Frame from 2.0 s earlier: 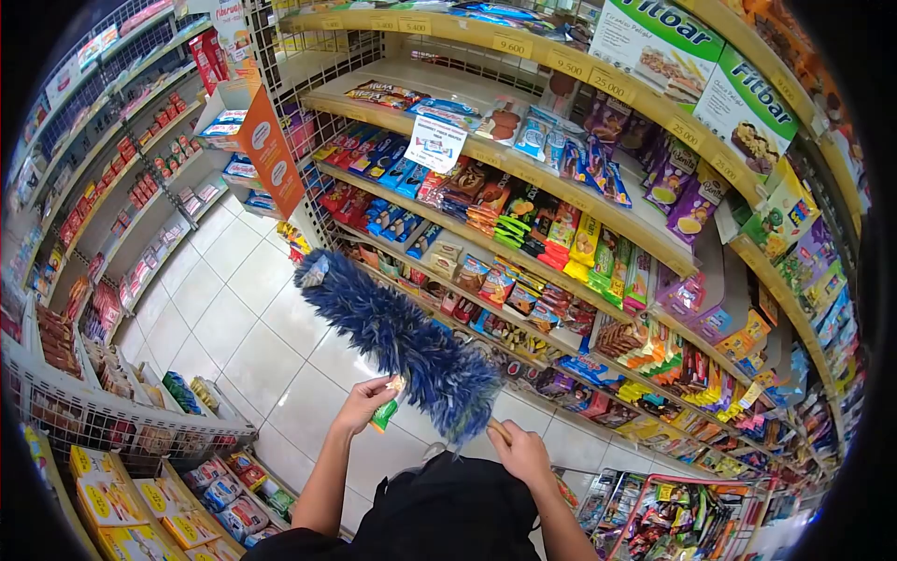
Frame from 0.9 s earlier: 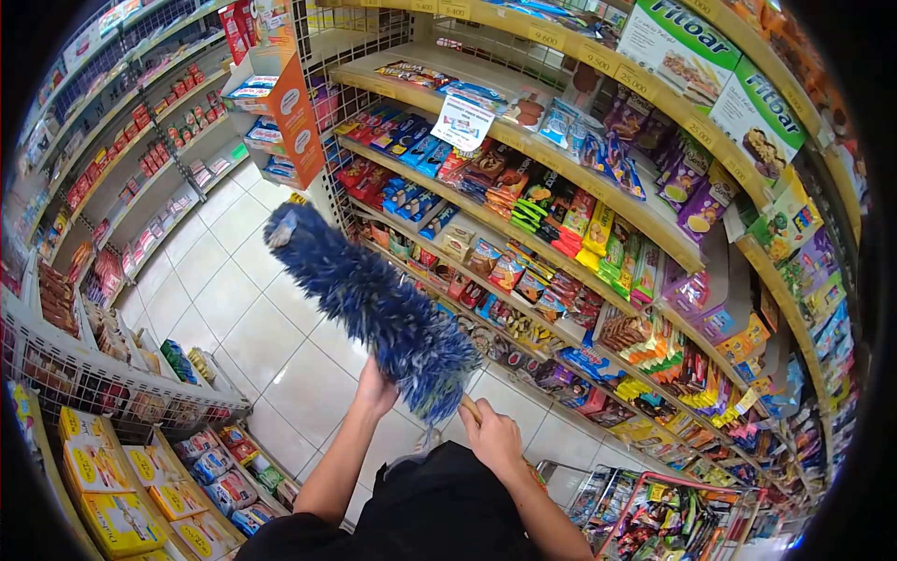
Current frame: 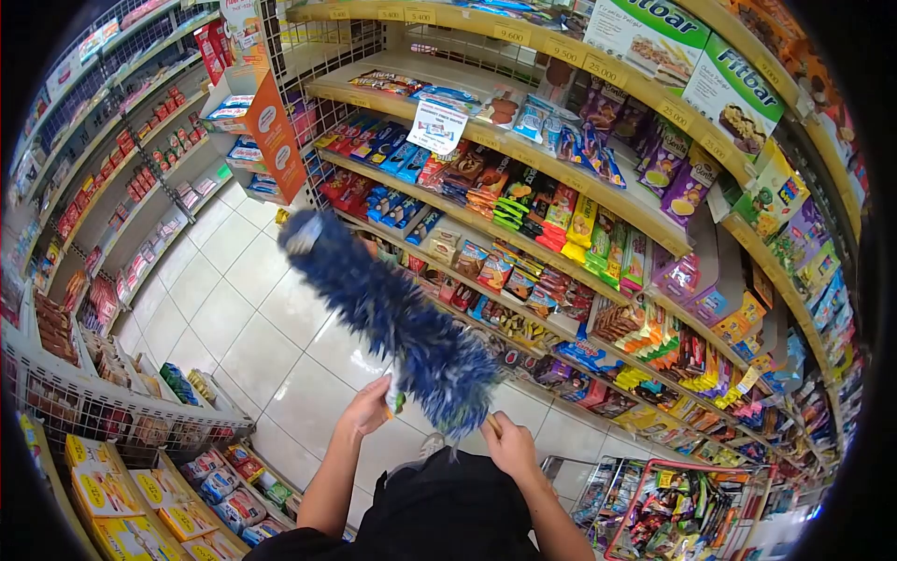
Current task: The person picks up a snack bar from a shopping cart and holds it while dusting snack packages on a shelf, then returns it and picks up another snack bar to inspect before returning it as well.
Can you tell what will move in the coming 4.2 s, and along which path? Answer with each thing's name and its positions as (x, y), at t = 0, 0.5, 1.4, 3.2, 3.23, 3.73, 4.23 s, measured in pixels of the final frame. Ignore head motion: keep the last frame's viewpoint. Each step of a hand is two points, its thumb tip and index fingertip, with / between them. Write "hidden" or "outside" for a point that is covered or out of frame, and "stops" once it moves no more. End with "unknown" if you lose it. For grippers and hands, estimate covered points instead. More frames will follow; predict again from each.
blue feather duster: (397, 323) (394, 331) (508, 347) (686, 452) (689, 453) (689, 422) (689, 422)
green and orange Fitbar snack bar: (394, 397) (417, 393) (462, 383) (574, 390) (575, 390) (495, 395) (367, 295)
left hand: (387, 376)/(401, 381) (392, 365)/(405, 362) (450, 374)/(473, 377) unknown
right hand: (484, 422)/(494, 425) (480, 425)/(493, 427) (562, 465)/(566, 466) unknown

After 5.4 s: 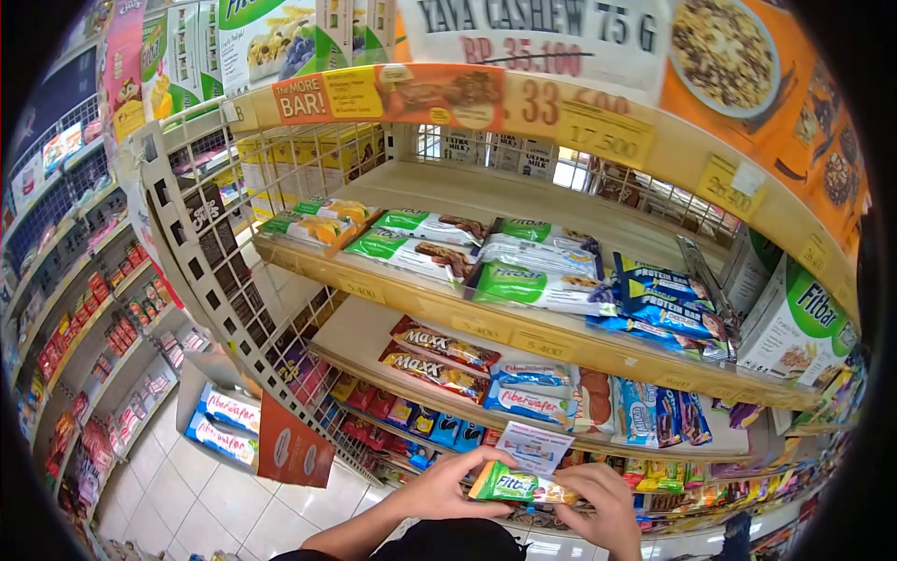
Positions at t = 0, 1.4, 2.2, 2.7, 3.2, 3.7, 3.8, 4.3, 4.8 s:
green and orange Fitbar snack bar: (521, 487) (467, 399) (375, 358) (361, 170) (319, 180) (323, 192) (326, 193) (341, 194) hidden
left hand: (504, 508)/(512, 463) (436, 421)/(431, 356) (352, 377)/(338, 324) (393, 465)/(406, 437) (381, 478)/(395, 459) (387, 479)/(401, 461) (388, 480)/(402, 463) (390, 492)/(403, 476) (463, 560)/(475, 547)
right hand: (556, 505)/(560, 482) (528, 432)/(533, 393) (424, 388)/(415, 342) (394, 185)/(416, 170) (332, 182)/(361, 179) (329, 198)/(359, 178) (336, 200)/(365, 179) (352, 185)/(379, 195) outside

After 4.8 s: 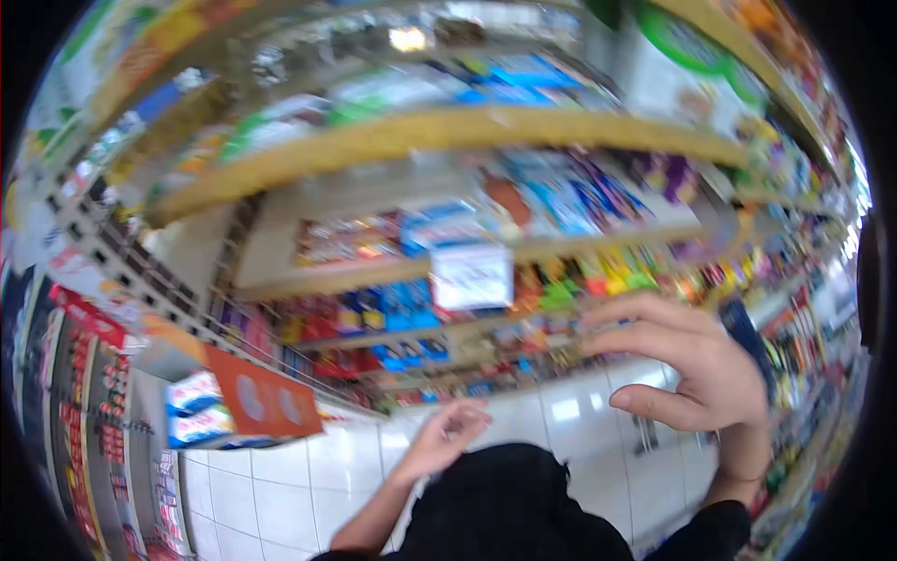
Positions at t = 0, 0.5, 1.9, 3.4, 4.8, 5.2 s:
blue feather duster: (746, 341) (746, 341) (770, 365) (790, 381) outside (423, 529)
green and orange Fitbar snack bar: hidden hidden hidden (752, 342) (489, 560) (461, 541)
left hand: (477, 426)/(480, 406) (681, 442)/(670, 459) (739, 367)/(735, 362) (751, 342)/(750, 345) outside/(489, 560) (449, 547)/(457, 541)
right hand: (604, 380)/(586, 333) (661, 506)/(657, 506) (776, 425)/(780, 423) (774, 470)/(771, 476) (561, 525)/(569, 507) (505, 494)/(517, 478)

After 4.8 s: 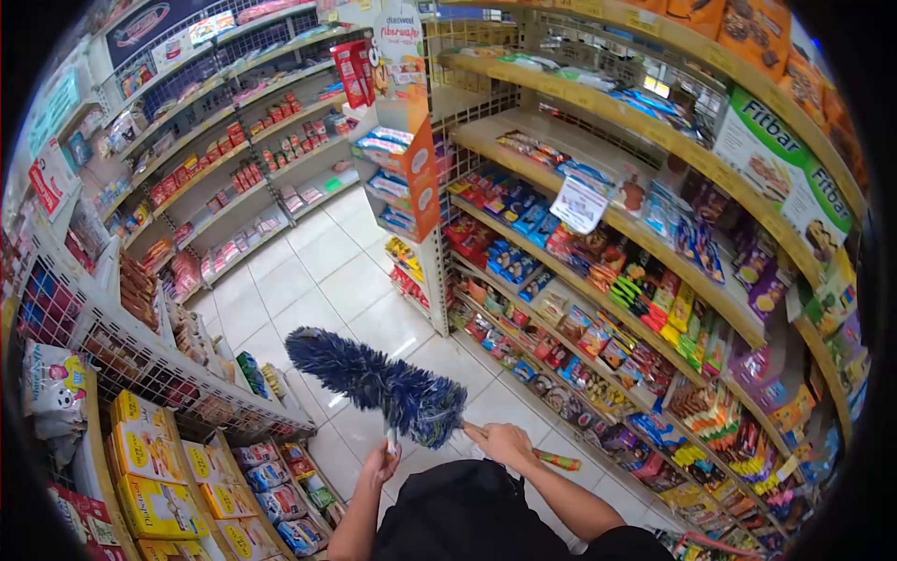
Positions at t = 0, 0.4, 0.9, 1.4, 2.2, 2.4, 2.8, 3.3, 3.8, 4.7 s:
blue feather duster: (383, 384) (398, 348) (400, 336) (412, 317) (381, 333) (401, 315) (367, 320) (364, 328) (403, 305) (678, 503)
green and orange Fitbar snack bar: (391, 439) (399, 400) (406, 387) (414, 374) (398, 389) (393, 366) (393, 362) (393, 356) (393, 350) (518, 384)
left hand: (382, 438)/(392, 439) (388, 393)/(398, 396) (413, 357)/(432, 360) (409, 368)/(422, 372) (398, 375)/(402, 372) (384, 368)/(394, 364) (394, 346)/(411, 347) (367, 349)/(376, 341) (389, 347)/(400, 343) (519, 385)/(522, 387)
right hand: (470, 432)/(487, 439) (467, 381)/(484, 391) (471, 380)/(484, 393) (481, 368)/(495, 380) (462, 366)/(478, 375) (473, 364)/(488, 376) (452, 362)/(469, 371) (455, 367)/(470, 376) (479, 366)/(494, 374) outside

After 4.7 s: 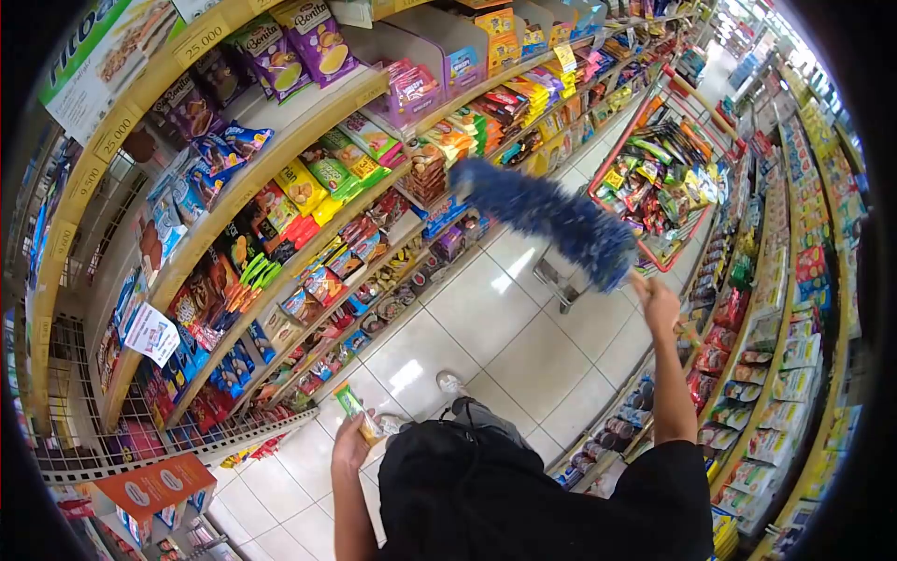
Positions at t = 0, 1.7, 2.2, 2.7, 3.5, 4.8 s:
blue feather duster: (551, 219) hidden hidden hidden (604, 184) (757, 248)
green and orange Fitbar snack bar: (357, 412) (98, 472) hidden hidden hidden hidden
red-rimmed shopping cart full of snacks: (659, 175) (659, 175) (659, 175) (659, 175) (659, 175) (672, 160)
left hand: (358, 414)/(361, 405) (149, 491)/(130, 469) unknown
right hand: (637, 283)/(650, 285) (98, 456)/(79, 452) unknown

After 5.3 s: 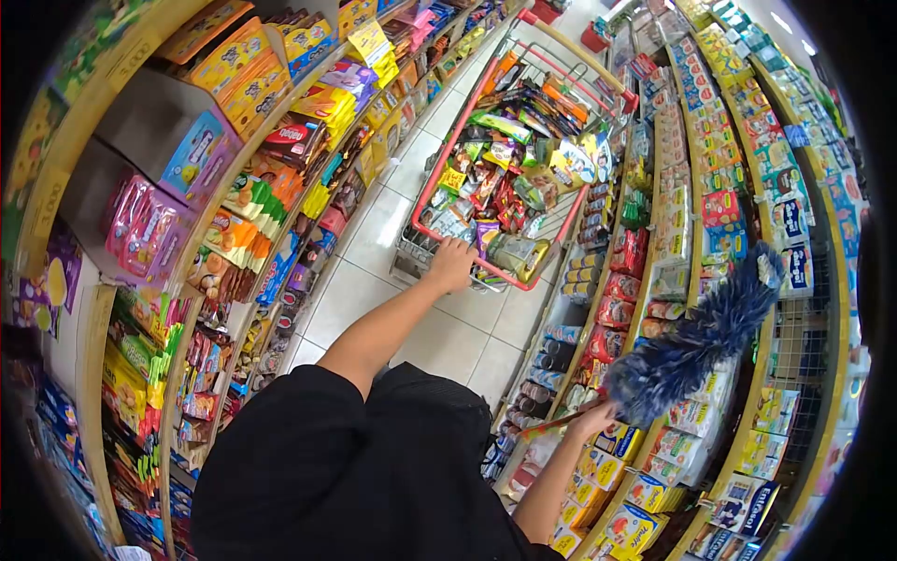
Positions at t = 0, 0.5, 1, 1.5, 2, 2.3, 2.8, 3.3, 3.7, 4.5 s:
blue feather duster: (698, 341) (703, 378) (662, 399) (544, 555) outside outside outside outside outside (536, 487)
red-rimmed shopping cart full of snacks: (519, 165) (496, 228) (454, 312) (429, 371) (413, 429) (400, 454) stops
left hand: (466, 279)/(473, 255) (441, 336)/(451, 319) (419, 403)/(418, 381) (405, 435)/(411, 421) (387, 475)/(391, 454) outside/(446, 558) outside outside (365, 499)/(361, 480) (364, 455)/(353, 442)
right hand: (613, 400)/(602, 405) (620, 392)/(612, 395) (585, 415)/(579, 414) (525, 526)/(523, 524) (516, 553)/(511, 557) outside outside outside outside (481, 539)/(485, 539)

